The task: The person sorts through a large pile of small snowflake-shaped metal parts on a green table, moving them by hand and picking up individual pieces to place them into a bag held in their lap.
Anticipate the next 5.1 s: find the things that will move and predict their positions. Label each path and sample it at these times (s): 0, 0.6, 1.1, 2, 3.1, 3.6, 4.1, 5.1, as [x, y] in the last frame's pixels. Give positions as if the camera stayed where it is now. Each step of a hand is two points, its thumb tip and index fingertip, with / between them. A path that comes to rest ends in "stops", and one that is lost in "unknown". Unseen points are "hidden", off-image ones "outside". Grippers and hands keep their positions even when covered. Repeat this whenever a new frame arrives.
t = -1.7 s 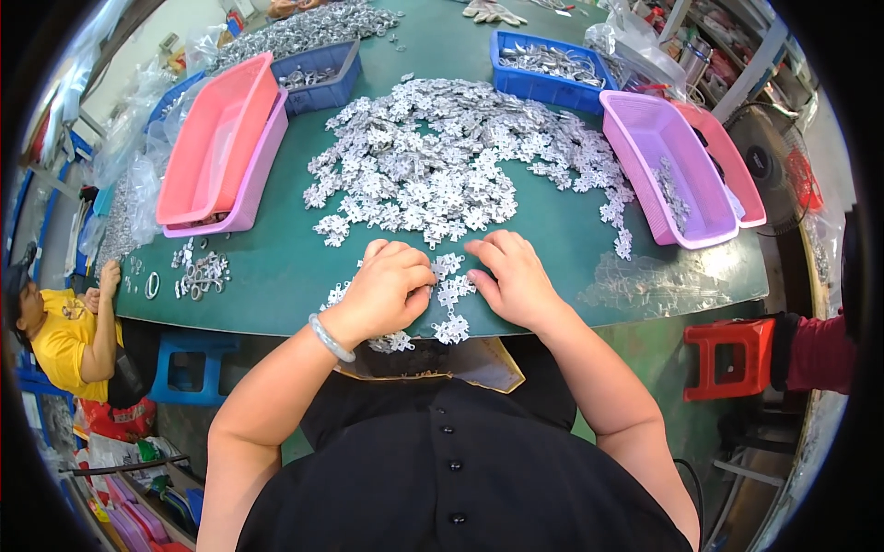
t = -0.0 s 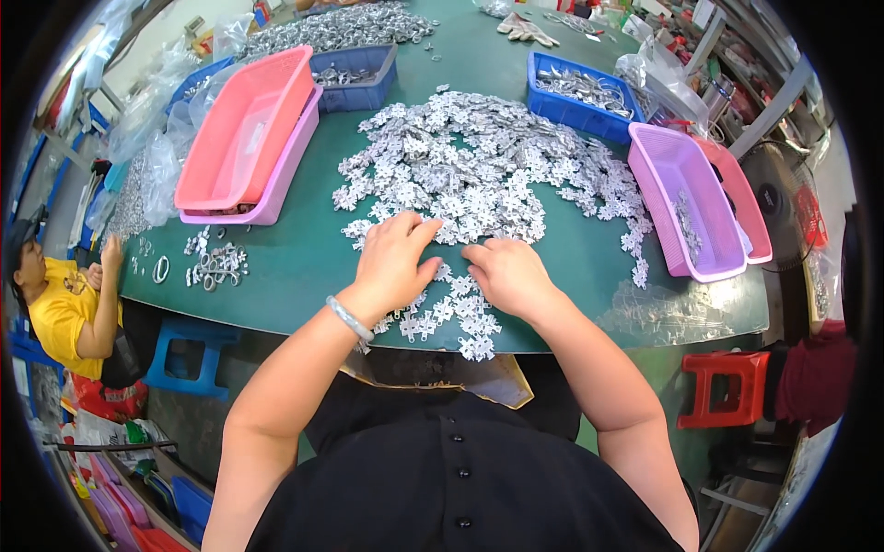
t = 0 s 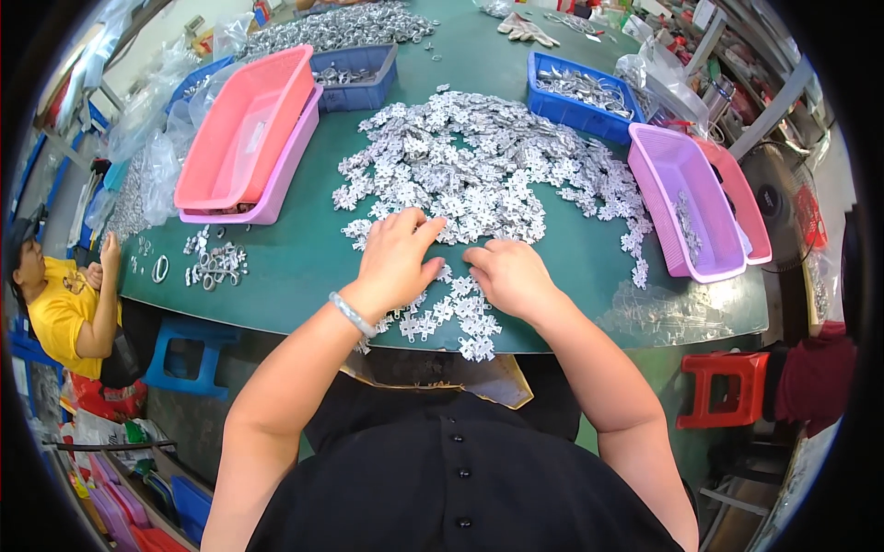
left hand: [439, 260]/[440, 229] [430, 262]/[438, 248] [419, 246]/[447, 228] [414, 275]/[432, 276] [443, 260]/[450, 247] [452, 256]/[468, 239] [439, 264]/[453, 255] [458, 288]/[460, 245]
right hand: [473, 269]/[475, 258] [484, 267]/[479, 250] [490, 278]/[472, 271] [493, 267]/[487, 240] [510, 280]/[503, 258] [498, 258]/[493, 235] [534, 263]/[524, 241] [482, 298]/[485, 256]

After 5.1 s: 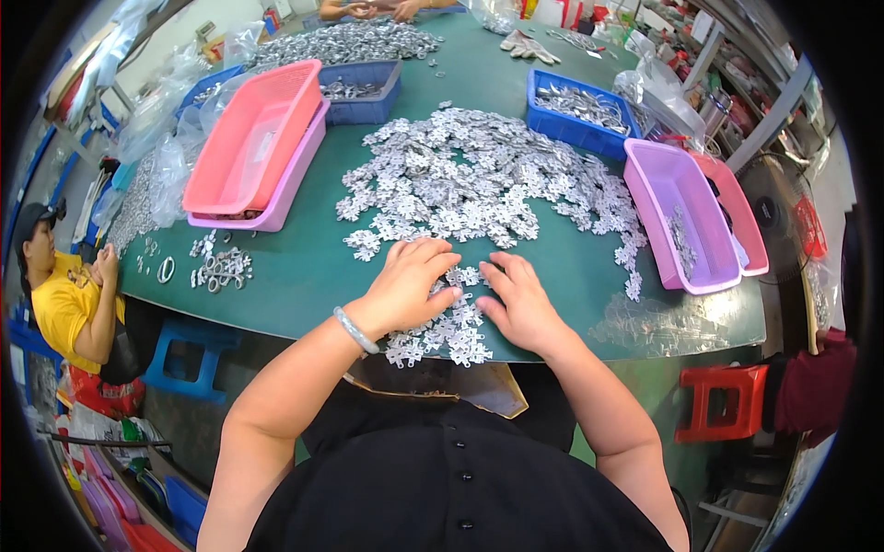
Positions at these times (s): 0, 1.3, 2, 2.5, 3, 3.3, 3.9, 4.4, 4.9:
yellow-edged woven bag: [442, 384] [424, 373] [416, 374] [415, 377] [412, 374] [420, 372] [434, 384] stops
small bunch of snowflake-shaped metal parts: [445, 326] [376, 342] [353, 348] hidden hidden hidden hidden hidden hidden
left hand: [451, 298]/[454, 257] [392, 410]/[391, 408] [390, 415]/[391, 415] [391, 411]/[387, 409] [390, 410]/[385, 404] [391, 403]/[384, 398] [367, 284]/[356, 253] [381, 309]/[393, 282] [383, 272]/[384, 256]
right hand: [475, 308]/[479, 268] [428, 360]/[419, 312] [398, 349]/[377, 313] [397, 367]/[372, 342] [428, 380]/[411, 345] [421, 326]/[406, 295] [418, 293]/[405, 254] [427, 257]/[417, 230] [415, 257]/[402, 243]

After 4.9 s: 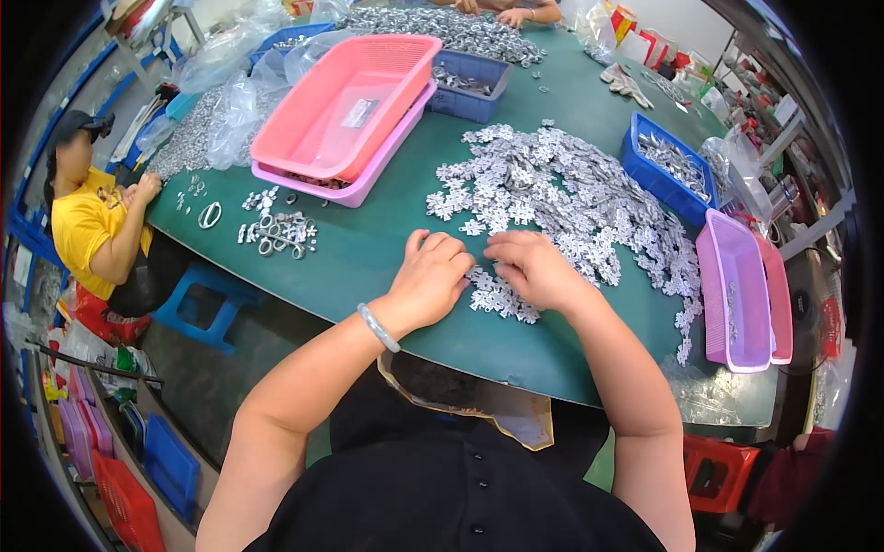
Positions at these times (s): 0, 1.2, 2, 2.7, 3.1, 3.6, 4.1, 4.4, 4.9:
small bunch of snowflake-shaped metal parts: hidden hidden hidden hidden hidden [516, 332] [514, 339] [501, 342] [501, 342]
left hand: [463, 279]/[469, 263] [464, 340]/[482, 306] [445, 345]/[460, 309] [442, 345]/[444, 335] [457, 359]/[457, 355] [499, 359]/[513, 326] [491, 361]/[515, 332] [485, 325]/[494, 295] [477, 316]/[488, 290]
right hand: [498, 272]/[488, 254] [523, 348]/[528, 318] [521, 372]/[525, 350] [510, 375]/[510, 348] [524, 355]/[529, 330] [528, 348]/[534, 329] [523, 355]/[527, 329] [529, 334]/[539, 300] [530, 312]/[529, 282]

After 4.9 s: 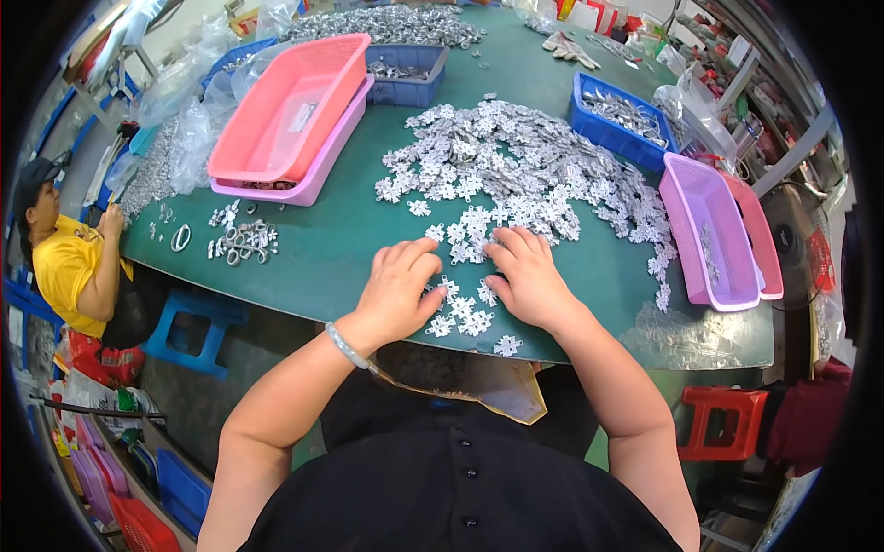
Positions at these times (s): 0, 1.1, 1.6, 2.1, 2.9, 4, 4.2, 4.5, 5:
left hand: [439, 291]/[445, 264] [459, 314]/[462, 285] [458, 310]/[458, 286] [436, 269]/[440, 255] [447, 277]/[454, 255] [424, 223]/[431, 214] [425, 235]/[428, 229] [417, 245]/[423, 240] [405, 242]/[413, 222]
right hand: [493, 280]/[487, 251] [517, 303]/[501, 290] [534, 280]/[515, 257] [501, 268]/[480, 246] [521, 253]/[500, 226] [496, 255]/[467, 242] [488, 245]/[459, 227] [487, 250]/[462, 235] [491, 216]/[476, 202]

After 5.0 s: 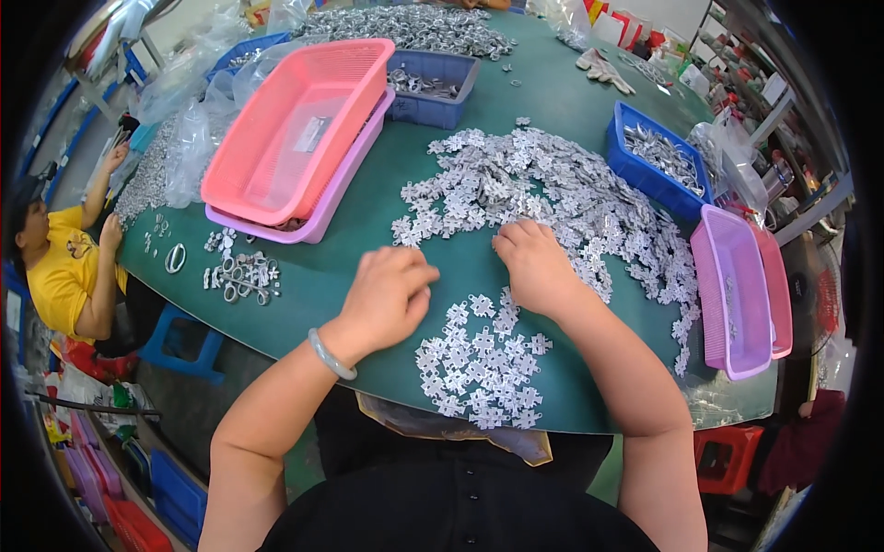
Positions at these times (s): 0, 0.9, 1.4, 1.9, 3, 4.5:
left hand: [420, 292]/[430, 270] [411, 265]/[412, 234] [412, 252]/[413, 243] [410, 305]/[422, 294] [385, 287]/[405, 273] [460, 388]/[472, 294]
right hand: [515, 264]/[500, 246] [490, 266]/[466, 247] [497, 291]/[487, 270] [485, 296]/[490, 282] [491, 247]/[466, 233] [471, 378]/[483, 303]

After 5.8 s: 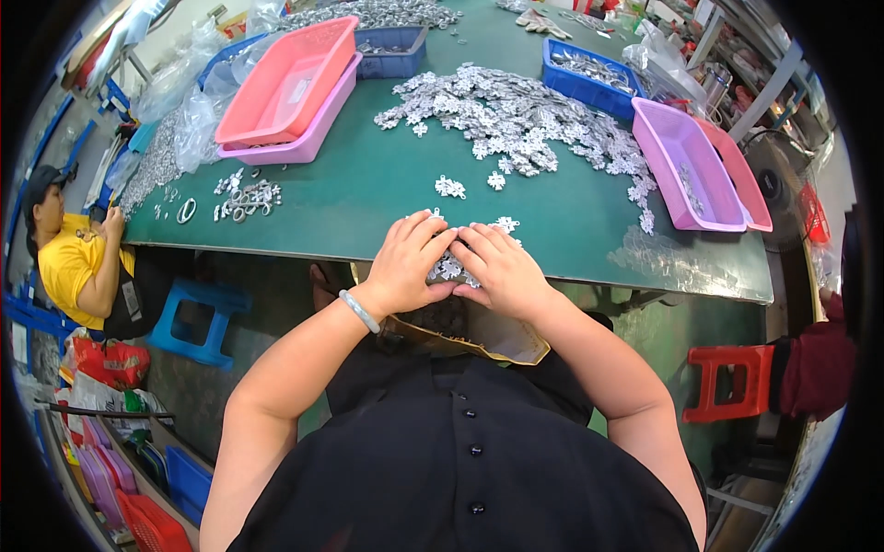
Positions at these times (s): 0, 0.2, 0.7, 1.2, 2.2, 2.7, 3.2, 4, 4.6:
large pile of snowflake-shaped metal parts: [500, 113] [500, 113] [500, 113] [500, 113] [499, 121] [502, 147] [483, 167] [489, 156] [469, 154]
left hand: [448, 284]/[454, 231] [445, 292]/[453, 237] [451, 288]/[450, 237] [450, 309]/[457, 274] [447, 104]/[433, 81] [499, 91]/[493, 77] [482, 117]/[477, 99] [450, 301]/[463, 277] [412, 363]/[416, 360]
right hand: [457, 291]/[454, 242] [457, 304]/[453, 249] [462, 288]/[464, 244] [476, 305]/[464, 284] [546, 109]/[561, 96] [501, 109]/[517, 91] [483, 141]/[491, 113] [520, 239]/[520, 204] [463, 247]/[452, 226]

